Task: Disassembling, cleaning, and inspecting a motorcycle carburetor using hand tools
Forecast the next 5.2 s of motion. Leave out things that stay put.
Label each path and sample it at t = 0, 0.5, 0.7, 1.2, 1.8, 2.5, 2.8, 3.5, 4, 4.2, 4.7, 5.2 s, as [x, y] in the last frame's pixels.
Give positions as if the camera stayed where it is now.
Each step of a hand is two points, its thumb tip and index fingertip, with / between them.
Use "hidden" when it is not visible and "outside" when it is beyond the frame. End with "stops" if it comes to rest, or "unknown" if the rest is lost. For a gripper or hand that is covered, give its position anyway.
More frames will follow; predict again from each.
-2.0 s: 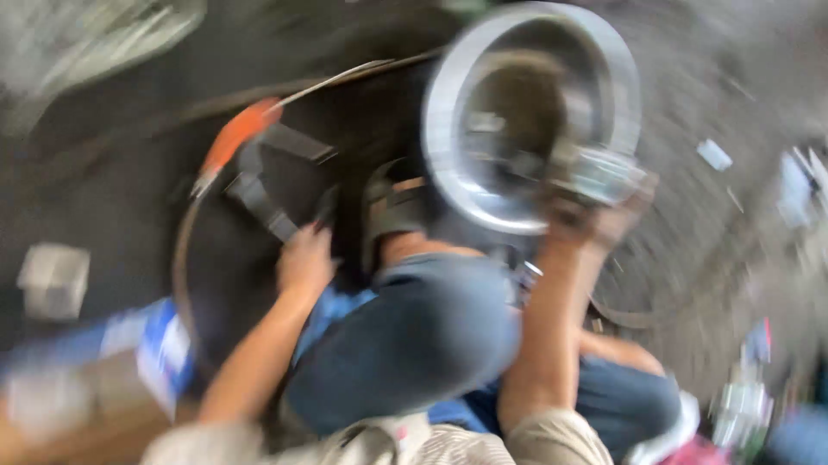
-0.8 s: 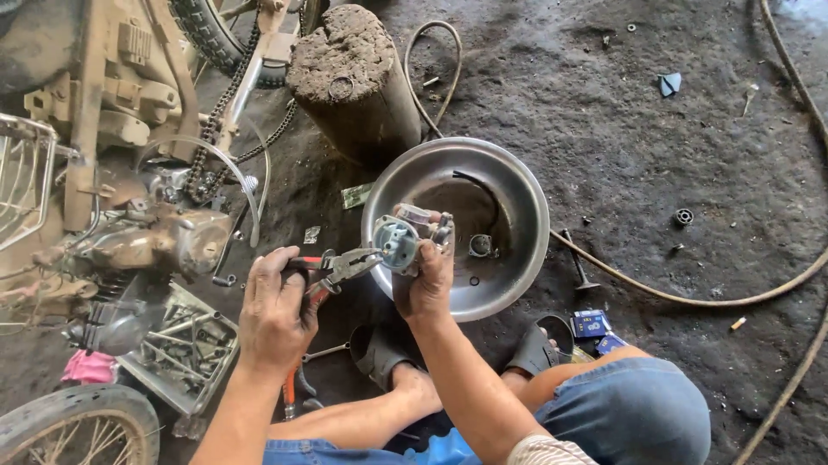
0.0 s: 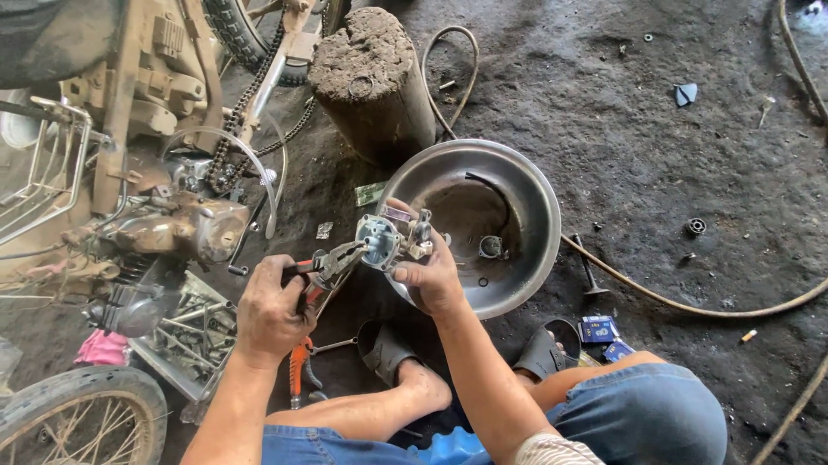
metal carburetor body: [393, 238] [387, 242] [398, 252] [405, 250] [402, 235] [397, 238] [402, 243] [417, 248] [422, 243] [443, 231] [458, 239] [405, 272]
red and black pliers: [323, 270] [313, 266] [321, 268] [339, 272] [339, 265] [326, 259] [344, 258] [354, 262] [358, 276] [317, 286] [360, 373] [360, 373]
left hand: [309, 282]/[308, 286] [311, 277]/[302, 273] [313, 274]/[301, 272] [323, 296]/[319, 293] [323, 286]/[318, 285] [311, 275]/[301, 283] [318, 276]/[312, 279] [318, 282]/[322, 283] [350, 311]/[343, 304] [321, 317]/[312, 323] [321, 302]/[314, 295] [387, 269]/[380, 270]
right hand: [382, 277]/[394, 199] [470, 250]/[404, 202] [429, 223]/[383, 247] [371, 279]/[403, 216] [399, 255]/[397, 225] [415, 265]/[408, 231] [452, 214]/[399, 230] [441, 231]/[398, 226] [403, 269]/[427, 220] [432, 257]/[447, 206] [473, 248]/[452, 211] [417, 304]/[395, 241]

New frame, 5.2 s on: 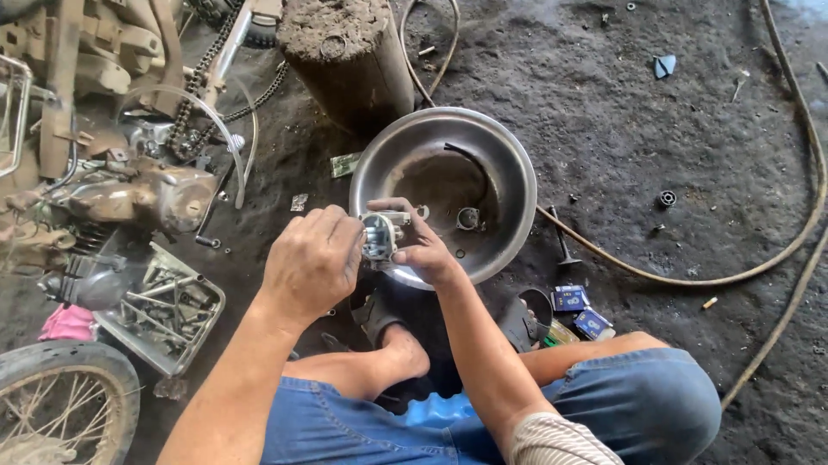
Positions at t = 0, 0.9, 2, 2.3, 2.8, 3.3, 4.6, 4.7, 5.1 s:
metal carburetor body: [383, 236] [384, 231] [404, 224] [409, 221] [418, 233] [391, 248] [390, 258] [433, 214] [591, 168]
left hand: [364, 232]/[357, 233] [357, 229]/[348, 233] [374, 219]/[372, 226] [378, 215]/[376, 221] [381, 250]/[373, 252] [366, 252]/[354, 273] [300, 280]/[296, 249] [245, 284]/[236, 259] [338, 423]/[333, 418]
right hand: [395, 268]/[373, 205] [370, 273]/[372, 203] [393, 256]/[387, 197] [395, 257]/[387, 184] [396, 246]/[386, 209] [400, 281]/[378, 214] [402, 293]/[382, 218] [440, 250]/[427, 194] [601, 156]/[581, 157]

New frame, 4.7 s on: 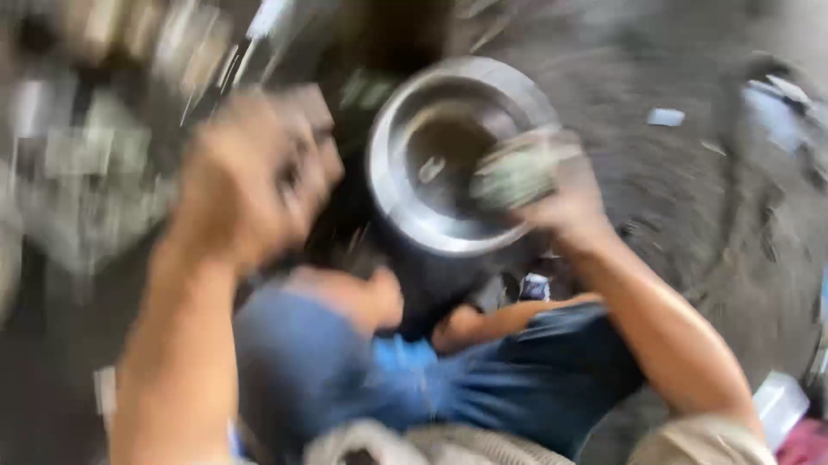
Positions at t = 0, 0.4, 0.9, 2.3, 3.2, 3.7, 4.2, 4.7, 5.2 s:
metal carburetor body: [517, 174] [634, 190] [566, 187] [581, 194] [580, 215] [574, 210] [550, 206] [600, 178] [559, 178]
red and black pliers: [302, 294] [302, 294] [296, 299] [471, 171] [454, 193] [470, 188] [472, 237] [290, 269] hidden
small brass carburetor jet: hidden hidden hidden [555, 184] [553, 194] [551, 199] [546, 186] [540, 174] [535, 161]
left hand: [333, 165]/[335, 130] [271, 368]/[262, 362] [318, 309]/[308, 310] [415, 155]/[408, 168] [408, 228]/[413, 214] [413, 185]/[438, 162] [428, 255]/[427, 257] [290, 264]/[268, 261] [506, 177]/[513, 157]
right hand: [511, 212]/[517, 153] [650, 182]/[629, 177] [600, 190]/[565, 170] [581, 235]/[577, 157] [551, 242]/[576, 188] [551, 246]/[574, 173] [537, 217]/[552, 201] [572, 210]/[608, 142] [524, 211]/[573, 144]

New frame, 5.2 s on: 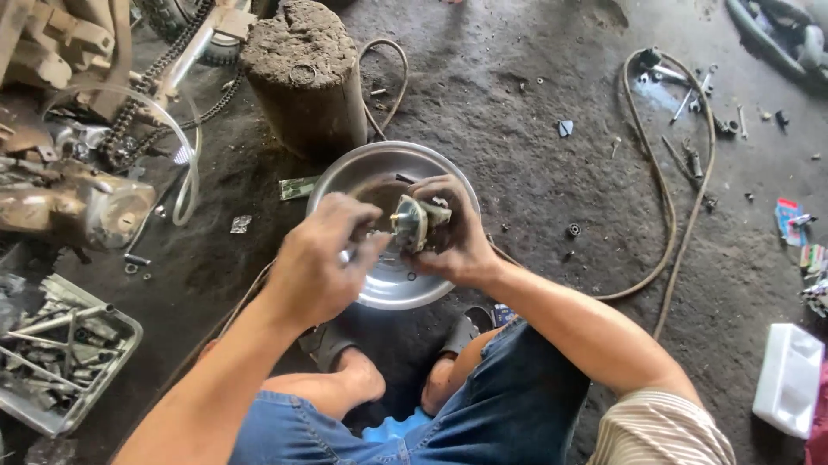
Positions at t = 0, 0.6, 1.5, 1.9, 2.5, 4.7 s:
metal carburetor body: [418, 223] [423, 237] [441, 210] [465, 199] [478, 172] [556, 151]
small brass carburetor jet: [393, 217] [397, 231] [371, 218] hidden hidden hidden
left hand: [372, 239]/[372, 222] [386, 225]/[383, 237] [362, 205]/[354, 231] [354, 262]/[357, 255] outside outside
right hand: [402, 258]/[417, 194] [400, 270]/[419, 211] [420, 234]/[447, 181] [450, 224]/[466, 182] [471, 203]/[466, 181] [563, 140]/[553, 129]

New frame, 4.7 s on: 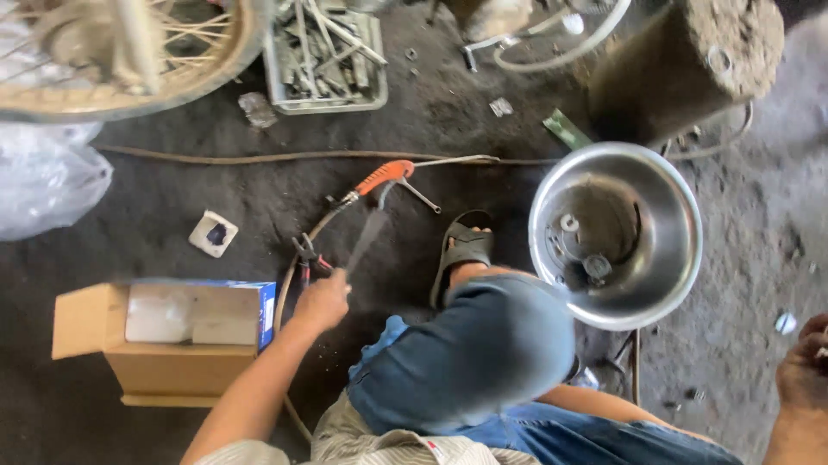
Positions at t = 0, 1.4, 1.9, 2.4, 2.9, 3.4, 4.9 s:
metal carburetor body: [822, 349] outside outside [790, 273] [710, 267] [797, 312] hidden
long gray-handled screwdriver: [365, 240] [345, 125] stops
right hand: outside outside [795, 201]/[823, 176] [788, 276]/[790, 242] [750, 257]/[731, 248] outside/[782, 326] unknown

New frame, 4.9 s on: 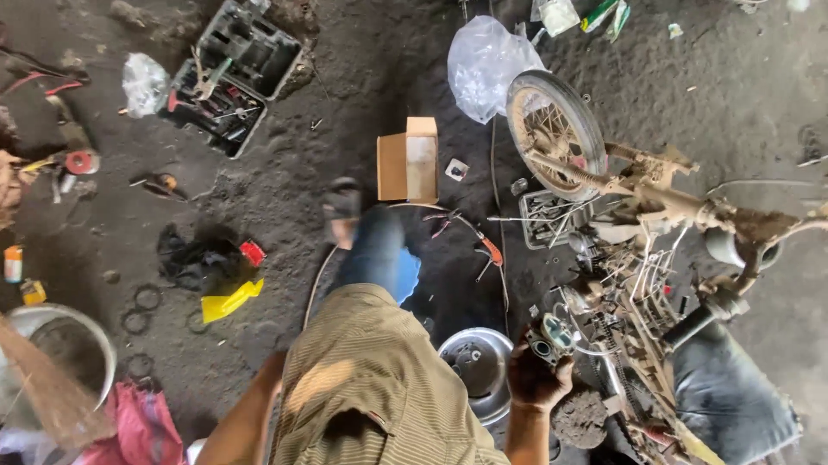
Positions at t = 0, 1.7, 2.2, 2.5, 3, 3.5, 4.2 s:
metal carburetor body: [551, 338] outside outside outside outside outside outside
left hand: [291, 374]/[278, 375] outside unknown
right hand: [566, 359]/[551, 322] outside outside outside outside outside outside

